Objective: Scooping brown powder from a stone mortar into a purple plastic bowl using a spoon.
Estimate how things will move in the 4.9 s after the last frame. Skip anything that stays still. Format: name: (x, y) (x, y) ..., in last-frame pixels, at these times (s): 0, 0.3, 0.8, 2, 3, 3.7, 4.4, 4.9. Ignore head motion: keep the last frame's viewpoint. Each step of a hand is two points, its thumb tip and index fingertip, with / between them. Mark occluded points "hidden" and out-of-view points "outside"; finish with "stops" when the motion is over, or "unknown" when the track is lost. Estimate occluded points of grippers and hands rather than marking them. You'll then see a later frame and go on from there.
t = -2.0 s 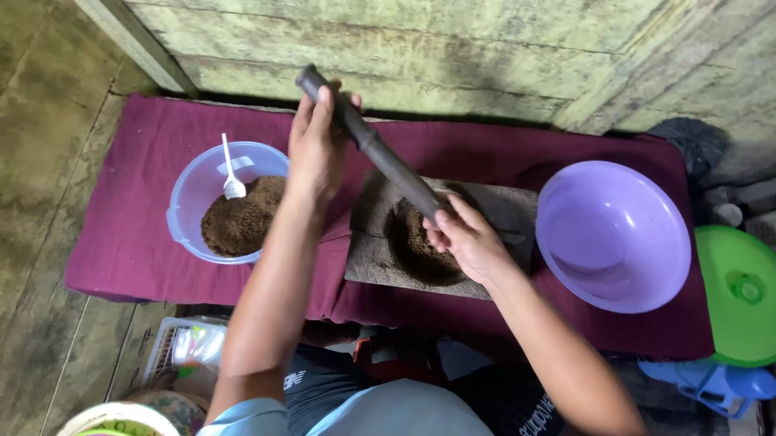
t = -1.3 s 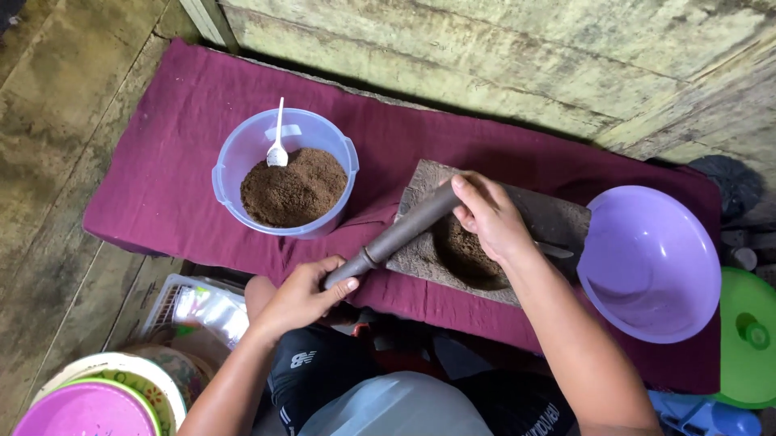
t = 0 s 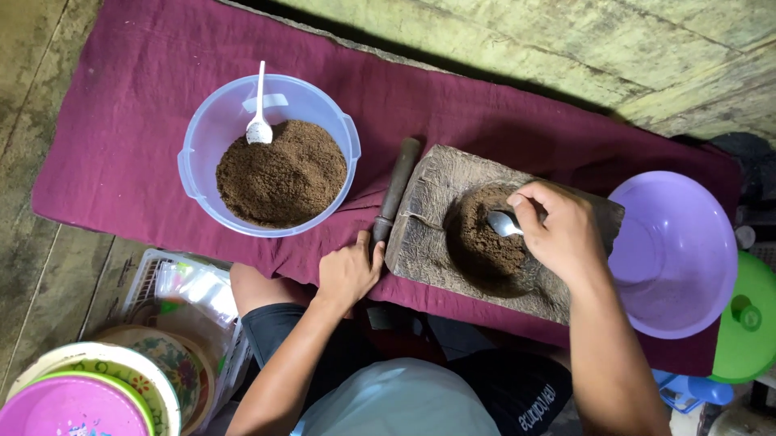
dark pestle: (394, 196) (397, 200) hidden hidden hidden (384, 253) stops
metal spoon: (519, 230) (541, 240) (541, 240) (541, 240) (541, 240) (513, 233) (523, 192) (493, 239)
purple plastic bowl: (666, 254) (666, 254) (666, 254) (666, 254) (656, 260) (664, 272) stops
left hand: (380, 245)/(365, 241) (370, 248)/(367, 251) (432, 191)/(432, 147) (535, 161)/(544, 150) (656, 169)/(650, 158) (466, 145)/(455, 143) (469, 145)/(461, 148) (470, 143)/(463, 148)
right hand: (519, 198)/(511, 201) (619, 227)/(619, 211) (618, 227)/(620, 191) (745, 299)/(753, 290) (751, 324)/outside (529, 243)/(539, 244) (562, 211)/(556, 200) (520, 244)/(507, 238)

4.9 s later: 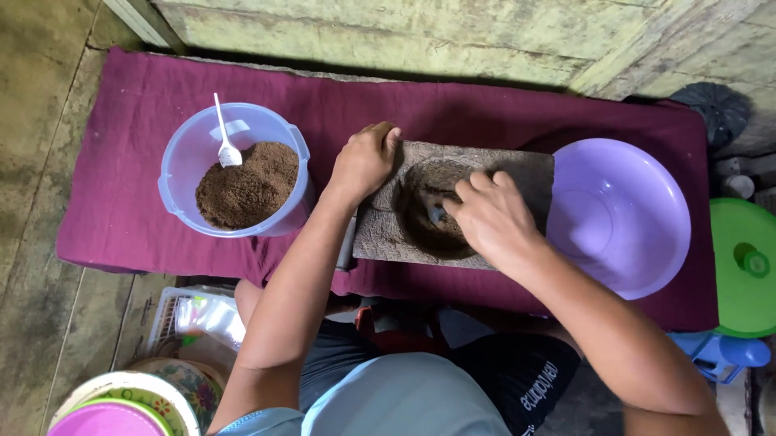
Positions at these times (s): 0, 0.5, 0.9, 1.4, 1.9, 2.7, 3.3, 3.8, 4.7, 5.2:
metal spoon: (441, 212) (433, 199) (429, 187) (422, 202) (436, 206) (456, 196) (453, 205) (459, 180) (470, 191) (449, 236)
right hand: (460, 210)/(450, 207) (462, 198)/(449, 196) (463, 189)/(444, 187) (446, 212)/(433, 201) (455, 213)/(446, 207) (480, 196)/(483, 195) (476, 209)/(477, 212) (477, 193)/(478, 194) (501, 207)/(488, 209) (475, 229)/(464, 232)

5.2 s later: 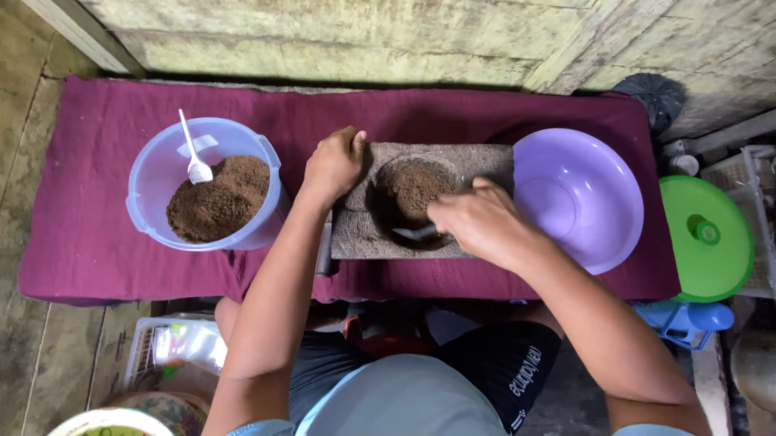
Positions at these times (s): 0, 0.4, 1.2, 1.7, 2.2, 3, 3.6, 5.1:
metal spoon: (423, 231) (434, 229) (466, 182) (470, 185) (472, 188) (487, 181) (656, 191) (598, 218)
left hand: (362, 133)/(360, 150) (362, 132)/(360, 150) (365, 133)/(361, 151) (372, 137)/(361, 151) (361, 145)/(361, 151) (397, 177)/(437, 154) (539, 144)/(585, 140) (581, 171)/(593, 163)
right hand: (447, 220)/(436, 225) (452, 212)/(453, 214) (477, 201)/(474, 198) (478, 194)/(469, 185) (489, 180)/(481, 186) (528, 156)/(505, 164) (723, 183)/(693, 182) (617, 228)/(611, 223)

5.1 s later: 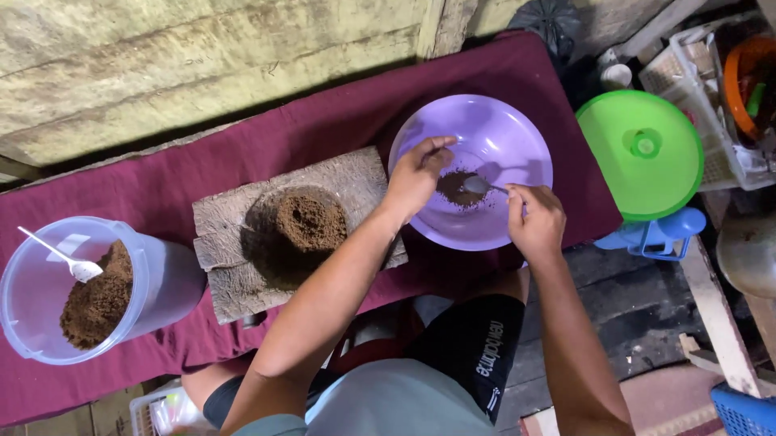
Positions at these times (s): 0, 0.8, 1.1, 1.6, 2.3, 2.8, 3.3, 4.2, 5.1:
metal spoon: (495, 188) (431, 176) (283, 201) (314, 226) (313, 197) (293, 209) (450, 154) (479, 187) (492, 191)
left hand: (444, 154)/(457, 140) (282, 202)/(301, 174) (197, 234)/(197, 212) (206, 236)/(208, 216) (203, 230)/(219, 200) (219, 231)/(262, 194) (337, 150)/(370, 136) (434, 201)/(426, 200) (437, 199)/(431, 199)
right hand: (515, 192)/(508, 188) (484, 156)/(468, 159) (302, 208)/(284, 204) (326, 222)/(323, 226) (339, 174)/(324, 180) (316, 181)/(300, 191) (494, 135)/(473, 134) (490, 192)/(482, 185) (516, 182)/(509, 181)

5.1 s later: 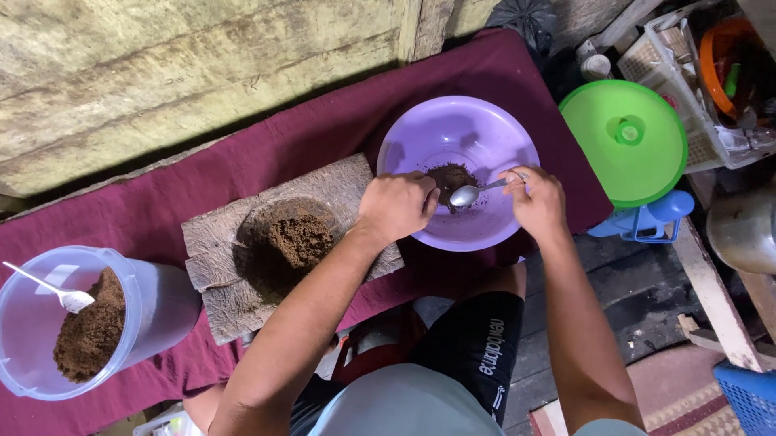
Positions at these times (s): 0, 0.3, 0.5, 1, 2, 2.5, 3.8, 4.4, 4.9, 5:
metal spoon: (485, 188) (484, 185) (483, 190) (520, 143) (285, 276) (277, 237) (310, 212) (278, 209) (402, 146) (451, 130)
left hand: (432, 200)/(426, 201) (428, 204)/(422, 204) (430, 201)/(425, 202) (421, 183)/(430, 185) (202, 234)/(214, 231) (199, 236)/(213, 232) (201, 236)/(214, 229) (202, 251)/(237, 212) (296, 168)/(350, 140) (329, 146)/(385, 121)
right hand: (508, 177)/(501, 176) (505, 171)/(499, 174) (503, 177)/(499, 179) (564, 137)/(543, 133) (292, 248)/(287, 264) (294, 227)/(284, 229) (324, 188)/(318, 198) (291, 174)/(284, 189) (436, 109)/(421, 120) (492, 97)/(476, 104)

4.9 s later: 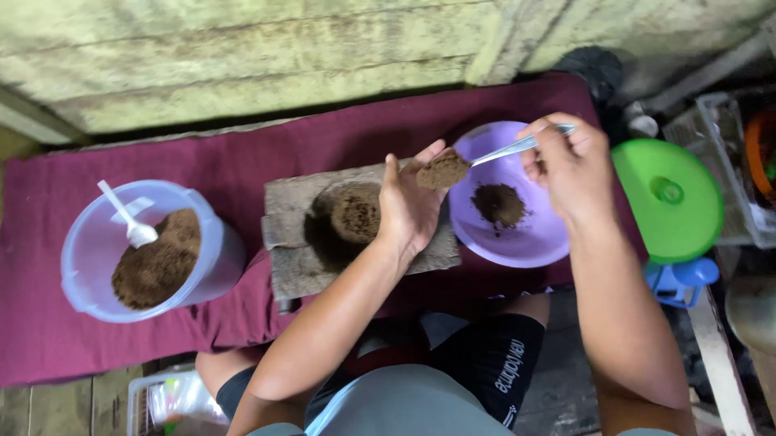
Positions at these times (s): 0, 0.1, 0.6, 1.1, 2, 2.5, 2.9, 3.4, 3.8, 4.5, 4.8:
metal spoon: (497, 154) (543, 149) (541, 191) (548, 191) (550, 227) (570, 188) (528, 218) (557, 184) (511, 191) (556, 194) (539, 171)
left hand: (389, 155)/(442, 140) (423, 141)/(476, 131) (499, 169)/(499, 158) (456, 161)/(458, 138) (455, 161)/(460, 139) (457, 158)/(463, 136) (456, 157)/(463, 136) (456, 158)/(467, 135) (455, 162)/(466, 135) stops
right hand: (539, 127)/(522, 134) (590, 127)/(573, 131) (565, 198)/(556, 193) (563, 198)/(558, 195) (558, 225)/(555, 224) (574, 207)/(573, 197) (529, 218)/(521, 211) (554, 193)/(552, 198) (525, 185)/(517, 185) (563, 202)/(554, 196) (541, 176)/(532, 180)

